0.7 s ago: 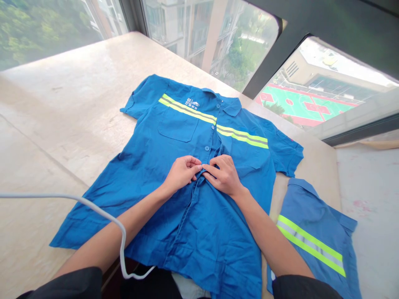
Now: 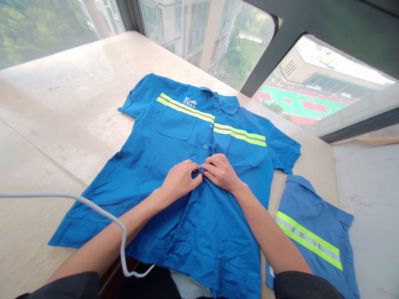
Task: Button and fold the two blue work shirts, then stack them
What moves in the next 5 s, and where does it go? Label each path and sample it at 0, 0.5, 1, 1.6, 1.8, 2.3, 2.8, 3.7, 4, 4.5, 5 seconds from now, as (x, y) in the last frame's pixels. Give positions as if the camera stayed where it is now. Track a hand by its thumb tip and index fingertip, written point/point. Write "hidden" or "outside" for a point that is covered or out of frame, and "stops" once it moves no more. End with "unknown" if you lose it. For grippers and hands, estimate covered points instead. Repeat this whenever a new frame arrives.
left hand: (200, 174)/(199, 176) (198, 172)/(200, 173) (198, 173)/(201, 173) (198, 174)/(200, 172) (198, 173)/(201, 172) (198, 171)/(201, 172) (198, 167)/(198, 173) (196, 169)/(197, 172) (197, 169)/(197, 169) (194, 169)/(204, 159) (197, 168)/(200, 154)
right hand: (202, 172)/(200, 168) (202, 170)/(200, 169) (205, 168)/(201, 169) (205, 169)/(201, 169) (206, 169)/(201, 169) (206, 167)/(204, 161) (199, 172)/(204, 168) (200, 170)/(202, 171) (203, 166)/(203, 166) (211, 161)/(207, 158) (218, 155)/(212, 140)

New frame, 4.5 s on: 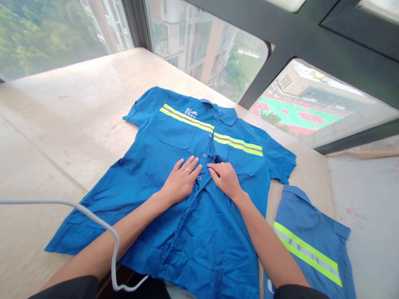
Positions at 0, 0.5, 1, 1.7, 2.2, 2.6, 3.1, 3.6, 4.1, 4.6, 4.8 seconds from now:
left hand: (194, 177)/(203, 167) (196, 176)/(200, 162) (203, 155)/(205, 154) (204, 153)/(207, 155) (208, 150)/(207, 151) (208, 154)/(210, 153) (205, 157)/(210, 155) (204, 156)/(211, 156) (204, 156)/(210, 155) (203, 156)/(209, 157) (203, 157)/(207, 157)
right hand: (210, 169)/(206, 166) (217, 163)/(211, 149) (216, 160)/(212, 157) (209, 152)/(209, 155) (209, 154)/(209, 156) (210, 157)/(208, 157) stops

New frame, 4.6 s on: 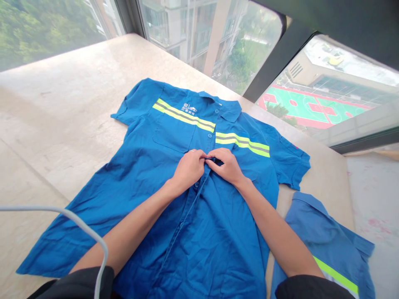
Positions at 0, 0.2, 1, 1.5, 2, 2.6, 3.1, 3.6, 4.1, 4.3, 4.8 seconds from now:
right hand: (207, 160)/(205, 159) (208, 160)/(204, 160) (209, 160)/(206, 157) (209, 160)/(205, 158) (210, 159)/(206, 158) (209, 161)/(207, 160) (208, 160)/(205, 149) (209, 158)/(207, 158) (211, 159)/(208, 161) stops

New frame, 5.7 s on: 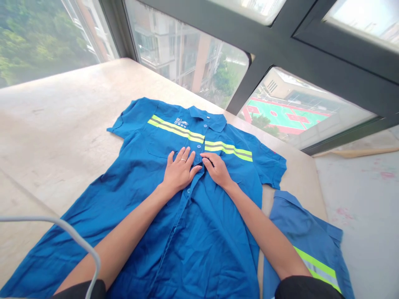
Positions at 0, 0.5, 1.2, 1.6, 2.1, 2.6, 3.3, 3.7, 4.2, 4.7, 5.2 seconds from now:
bright blue work shirt with thin reflective stripes: (189, 190) (188, 189) (181, 195) (183, 193) (185, 193) (184, 194) (184, 195) (184, 196) (184, 194) stops
left hand: (199, 166)/(196, 153) (176, 174)/(166, 157) (137, 184)/(131, 176) (192, 153)/(193, 146) (194, 146)/(199, 146) (191, 155)/(197, 152) (195, 152)/(195, 150) (194, 151)/(197, 153) (199, 148)/(197, 147) (199, 147)/(200, 149) (204, 149)/(202, 150)
right hand: (204, 159)/(200, 156) (198, 162)/(198, 156) (205, 166)/(200, 157) (214, 142)/(204, 132) (218, 125)/(214, 124) (205, 146)/(193, 146) (203, 151)/(196, 146) (204, 152)/(201, 153) (201, 150)/(201, 153) (202, 150)/(199, 150) (201, 150)/(199, 150)

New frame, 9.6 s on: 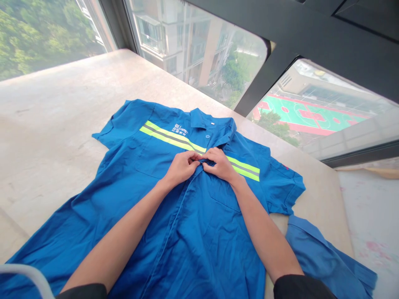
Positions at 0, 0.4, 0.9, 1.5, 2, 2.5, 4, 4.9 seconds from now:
right hand: (204, 163)/(198, 159) (204, 161)/(200, 160) (204, 161)/(199, 161) (204, 159)/(200, 161) (200, 163)/(202, 161) (200, 164)/(201, 161) (202, 164)/(202, 164) (212, 153)/(207, 152)

